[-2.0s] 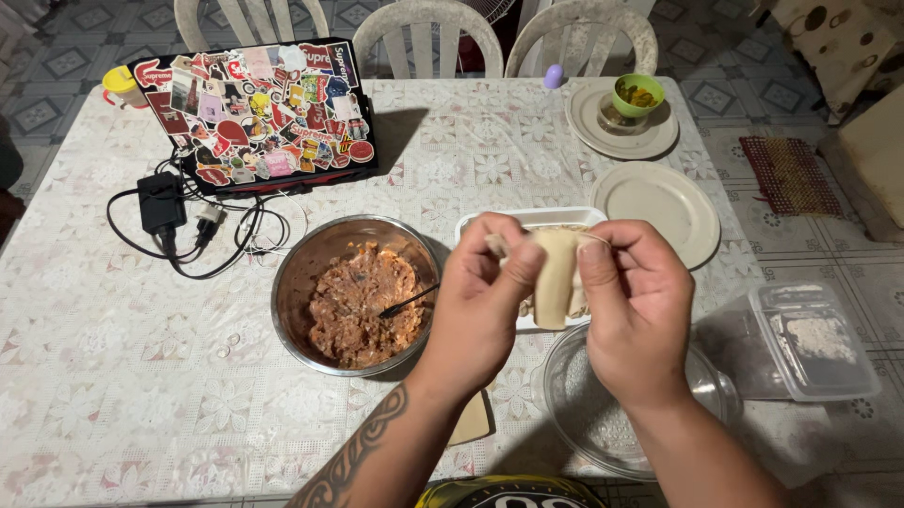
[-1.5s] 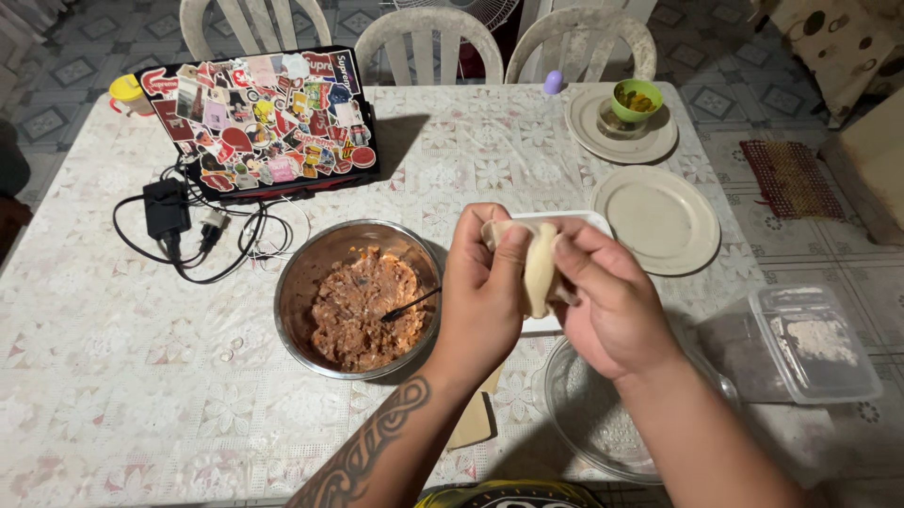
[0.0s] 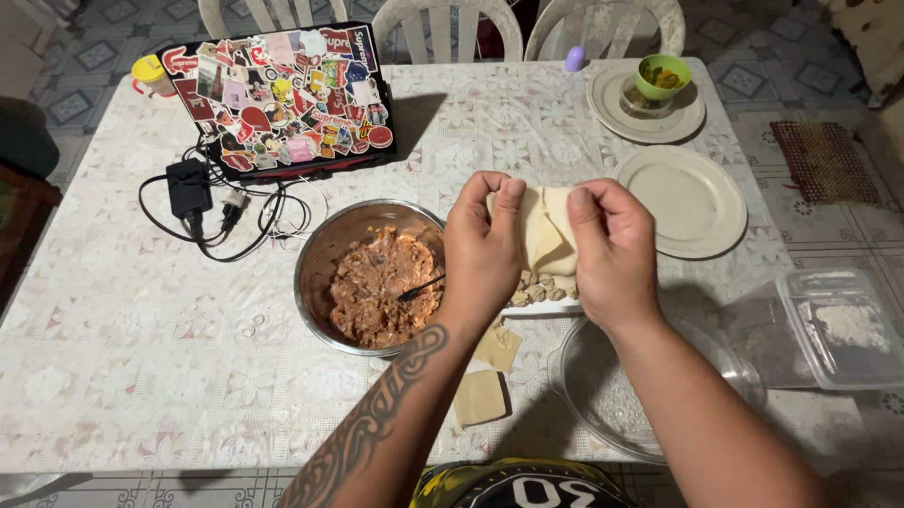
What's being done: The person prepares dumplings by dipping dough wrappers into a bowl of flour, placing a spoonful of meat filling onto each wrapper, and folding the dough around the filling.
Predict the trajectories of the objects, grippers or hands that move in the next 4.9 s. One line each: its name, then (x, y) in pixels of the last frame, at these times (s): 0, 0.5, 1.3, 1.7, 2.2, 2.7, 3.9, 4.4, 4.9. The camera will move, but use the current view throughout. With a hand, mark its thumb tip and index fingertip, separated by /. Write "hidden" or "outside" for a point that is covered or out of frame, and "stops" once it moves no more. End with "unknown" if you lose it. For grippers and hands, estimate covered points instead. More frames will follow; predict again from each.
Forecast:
black plastic spoon: (421, 288) (421, 288) (421, 288) (421, 288) (393, 271) (398, 280) (334, 215) (340, 207) (297, 209)
square dough wrapper: (547, 227) (556, 224) (589, 263) (520, 309) (315, 291) (325, 286) (349, 261) (351, 252) (353, 261)
torn dough scrap: hidden hidden (512, 319) (496, 354) (487, 336) stops
left hand: (518, 179)/(522, 196) (532, 190)/(537, 213) (523, 282)/(520, 286) (483, 287)/(503, 292) (297, 266)/(345, 252) (332, 290)/(335, 287) (336, 250)/(364, 235) (331, 239)/(358, 226) (322, 231)/(375, 229)
right hand: (577, 190)/(565, 203) (584, 186)/(580, 199) (602, 225)/(596, 224) (517, 290)/(512, 275) (421, 260)/(418, 248) (440, 284)/(435, 284) (357, 253)/(358, 252) (364, 248)/(368, 251) (333, 253)/(329, 241)

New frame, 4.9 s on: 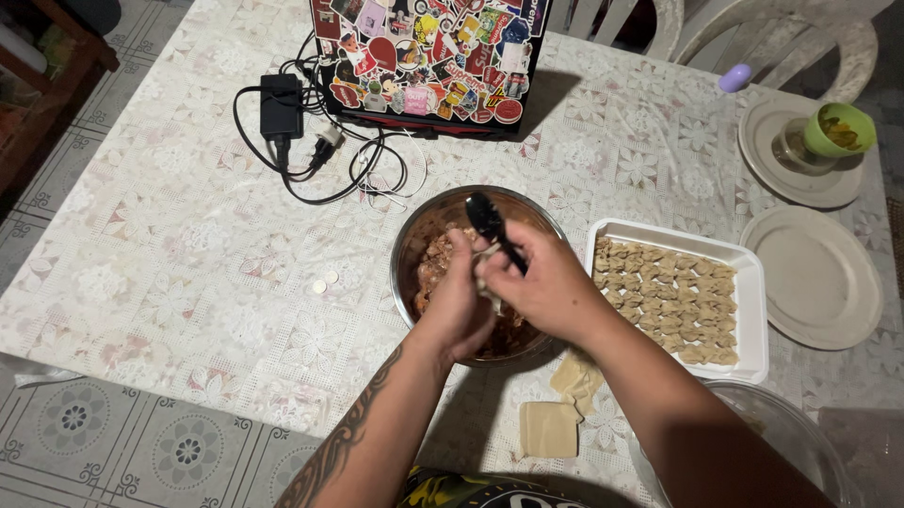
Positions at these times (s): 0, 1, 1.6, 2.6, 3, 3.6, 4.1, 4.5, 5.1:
black plastic spoon: (496, 233) (497, 273) (480, 271) (492, 289) (532, 288) (525, 279) (547, 285) (527, 302) (504, 309)
square dough wrapper: (489, 278) (446, 278) (425, 251) (427, 262) (436, 276) (501, 273) (486, 274) (430, 277) (440, 286)
left hand: (460, 232)/(507, 240) (437, 250)/(455, 249) (410, 235)/(423, 225) (400, 251)/(434, 234) (409, 255)/(441, 247) (474, 251)/(510, 251) (459, 256)/(493, 250) (440, 269)/(449, 258) (422, 274)/(444, 265)
right hand: (482, 270)/(478, 253) (532, 285)/(505, 270) (514, 282)/(488, 274) (527, 296)/(503, 293) (556, 294)/(538, 286) (553, 296)/(535, 275) (579, 309)/(560, 289) (552, 314)/(544, 308) (526, 317)/(522, 315)

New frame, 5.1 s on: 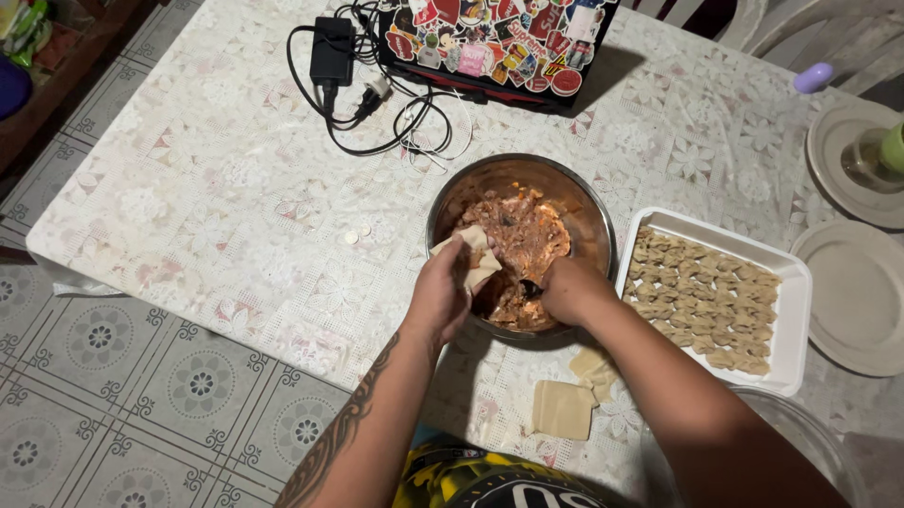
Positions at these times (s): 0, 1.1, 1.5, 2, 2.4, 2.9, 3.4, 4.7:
black plastic spoon: (534, 288) (538, 259) (565, 250) (566, 259) (553, 262) (541, 294) hidden (582, 302)
square dough wrapper: (473, 255) (513, 254) (534, 251) (540, 246) (528, 254) (475, 250) (569, 281) (740, 400)
left hand: (457, 240)/(480, 235) (482, 228)/(520, 224) (505, 232)/(539, 228) (507, 230)/(545, 218) (499, 234)/(538, 227) (483, 248)/(491, 228) (555, 264)/(588, 262) (772, 359)/(776, 383)
right hand: (555, 300)/(550, 297) (571, 290)/(550, 268) (601, 290)/(583, 263) (582, 296)/(573, 268) (581, 299)/(567, 273) (571, 305)/(552, 289) (604, 321)/(612, 296) (754, 401)/(759, 375)

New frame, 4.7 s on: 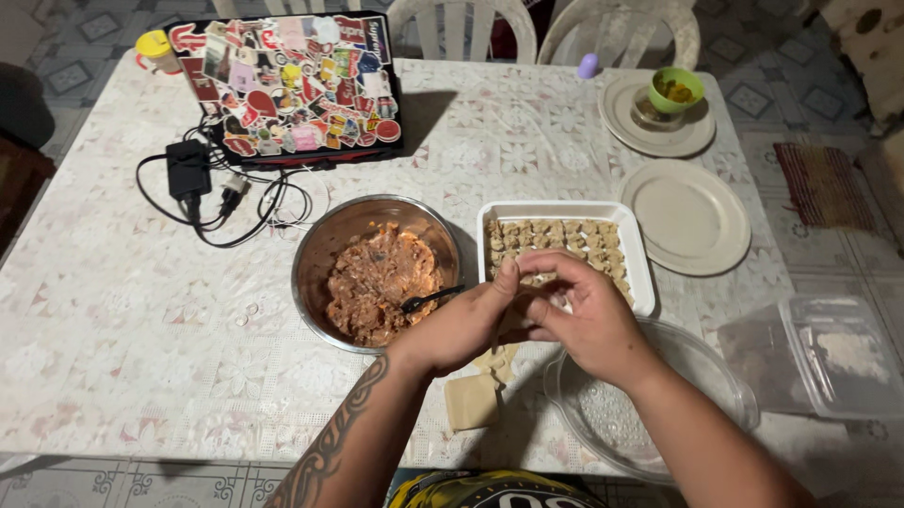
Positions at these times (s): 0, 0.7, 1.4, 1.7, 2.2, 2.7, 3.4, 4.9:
square dough wrapper: (517, 308) (556, 254) (641, 297) (654, 286) (665, 298) (650, 310) (699, 350) (662, 366)
left hand: (506, 264)/(553, 287) (540, 267)/(536, 258) (645, 293)/(651, 284) (640, 268)/(640, 263) (657, 297)/(664, 292) (647, 303)/(656, 296) (655, 315)/(659, 323) (426, 328)/(437, 325)
right hand: (528, 304)/(521, 283) (580, 258)/(581, 248) (657, 287)/(650, 281) (634, 316)/(671, 287) (677, 308)/(677, 300) (671, 311)/(666, 299) (706, 355)/(709, 345) (470, 429)/(457, 384)

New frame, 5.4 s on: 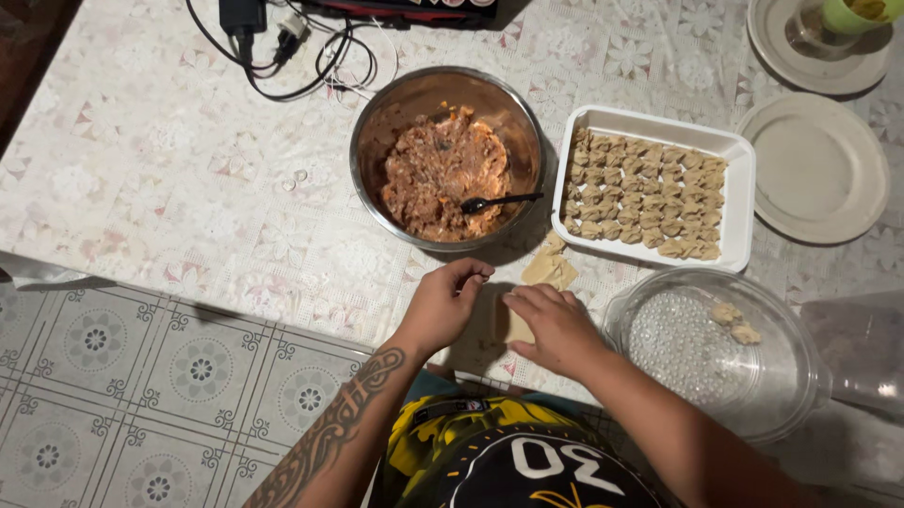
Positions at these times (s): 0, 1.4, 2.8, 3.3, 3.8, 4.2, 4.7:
square dough wrapper: (501, 319) (503, 316) (520, 270) (500, 248) (491, 224) (491, 199) (518, 193)
left hand: (479, 276)/(486, 271) (480, 294)/(488, 287) (487, 221)/(554, 231) (464, 205)/(517, 194) (440, 185)/(493, 179) (460, 179)/(488, 177) (496, 181)/(519, 170)
right hand: (516, 348)/(509, 298) (513, 361)/(504, 292) (554, 239)/(544, 237) (506, 234)/(505, 236) (510, 208)/(504, 206) (512, 194)/(520, 172) (523, 165)/(532, 130)

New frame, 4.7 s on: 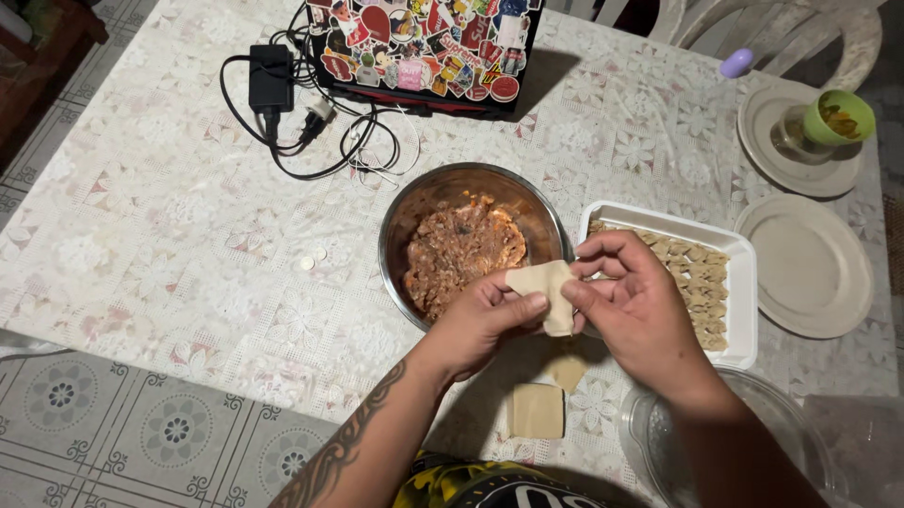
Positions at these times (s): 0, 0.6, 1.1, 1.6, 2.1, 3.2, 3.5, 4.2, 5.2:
black plastic spoon: hidden (504, 286) (491, 238) (490, 262) (496, 250) (487, 267) (519, 272) (507, 271) (574, 267)
square dough wrapper: (545, 294) (415, 261) (431, 261) (423, 255) (420, 255) (422, 258) (421, 258) (482, 267) (507, 276)
left hand: (541, 299)/(560, 286) (430, 271)/(426, 241) (441, 270)/(442, 248) (421, 249)/(431, 242) (402, 244)/(425, 235) (397, 243)/(424, 238) (397, 245)/(426, 238) (457, 247)/(493, 245) (479, 262)/(506, 258)
right hand: (569, 288)/(578, 255) (531, 287)/(523, 278) (528, 254)/(503, 242) (531, 282)/(510, 272) (531, 274)/(513, 264) (513, 281)/(492, 275) (532, 278)/(513, 270) (541, 294)/(515, 271) (595, 289)/(577, 266)

